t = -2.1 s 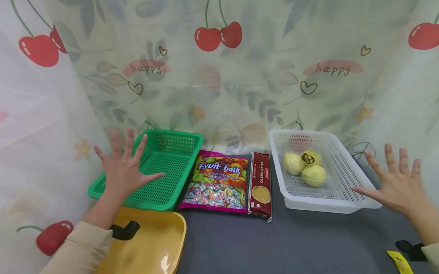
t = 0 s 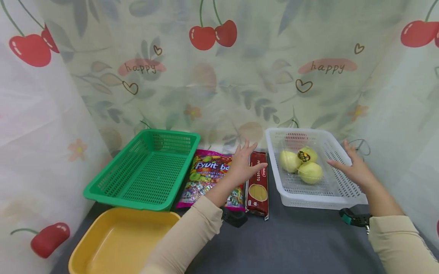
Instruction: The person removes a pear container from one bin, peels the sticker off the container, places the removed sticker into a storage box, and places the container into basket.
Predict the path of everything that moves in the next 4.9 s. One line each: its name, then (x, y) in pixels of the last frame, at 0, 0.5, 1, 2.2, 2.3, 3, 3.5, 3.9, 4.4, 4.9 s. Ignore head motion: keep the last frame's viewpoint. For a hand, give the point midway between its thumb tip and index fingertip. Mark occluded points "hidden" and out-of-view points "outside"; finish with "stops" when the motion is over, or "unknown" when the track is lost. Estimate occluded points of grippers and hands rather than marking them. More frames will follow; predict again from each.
left hand: (260, 152) (273, 161) (285, 171) (286, 179) stops
right hand: (333, 148) (329, 152) (324, 163) (319, 168) (317, 168) (315, 172) (316, 169) (315, 167) stops

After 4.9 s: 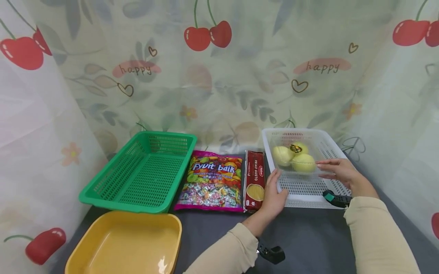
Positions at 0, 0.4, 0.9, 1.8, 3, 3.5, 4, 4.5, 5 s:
clear plastic container of pears: (296, 155) (298, 156) (300, 158) (306, 152) (294, 158) (276, 172) (269, 182) (263, 186) (258, 190)
black and yellow fruit sticker: (296, 148) (298, 150) (299, 150) (306, 143) (291, 147) (272, 160) (264, 166) (257, 169) (252, 173)
left hand: (281, 179) (283, 179) (281, 177) (270, 167) (250, 147) (239, 143) (234, 151) (224, 157) (218, 163)
right hand: (311, 164) (315, 162) (319, 163) (328, 159) (327, 167) (314, 176) (310, 182) (304, 183) (299, 175)

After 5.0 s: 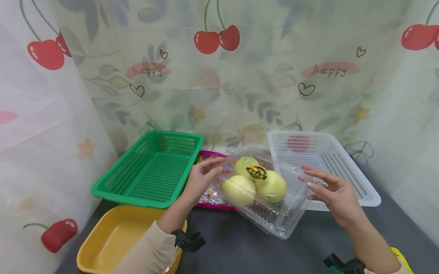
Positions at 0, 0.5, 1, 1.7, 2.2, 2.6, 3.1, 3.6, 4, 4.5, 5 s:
clear plastic container of pears: (263, 190) (259, 193) (251, 198) (241, 196) (243, 212) (242, 228) (242, 233) (242, 234) stops
black and yellow fruit sticker: (257, 173) (255, 176) (247, 183) (239, 183) (242, 202) (240, 218) (240, 223) stops
left hand: (224, 162) (224, 182) (217, 193) (212, 200) (217, 223) (215, 241) (217, 247) stops
right hand: (303, 176) (302, 174) (290, 182) (277, 209) (275, 231) (272, 243) (272, 246) (271, 247) (271, 250) (273, 248) (283, 220)

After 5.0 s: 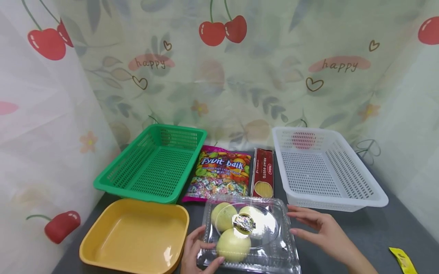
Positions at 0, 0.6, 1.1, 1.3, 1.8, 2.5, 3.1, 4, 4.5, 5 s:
right hand: (287, 219) (268, 205) (255, 204) (251, 204) (243, 204) (244, 207) (243, 208) (243, 212) stops

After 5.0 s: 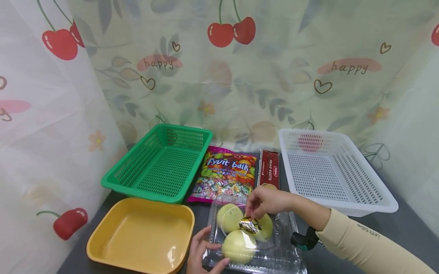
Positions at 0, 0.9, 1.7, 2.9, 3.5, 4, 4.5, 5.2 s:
black and yellow fruit sticker: (250, 225) (250, 222) (237, 219) (216, 212) (197, 215) (179, 215) (162, 215) (145, 218)
left hand: (226, 247) (226, 247) (216, 245) (108, 212) (101, 213) (105, 214) stops
right hand: (249, 214) (250, 210) (239, 207) (222, 201) (204, 204) (188, 203) (172, 202) (158, 205)

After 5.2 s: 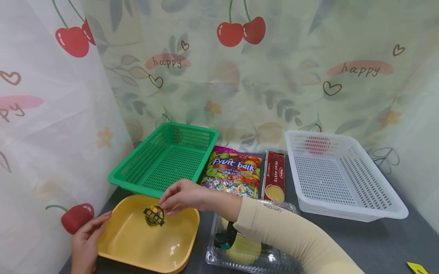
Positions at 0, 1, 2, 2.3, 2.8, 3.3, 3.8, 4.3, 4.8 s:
black and yellow fruit sticker: (154, 215) (144, 218) (182, 241) stops
right hand: (164, 203) (157, 206) (154, 207) (156, 207) (175, 204) (197, 202) (219, 202) (243, 201) (264, 204)

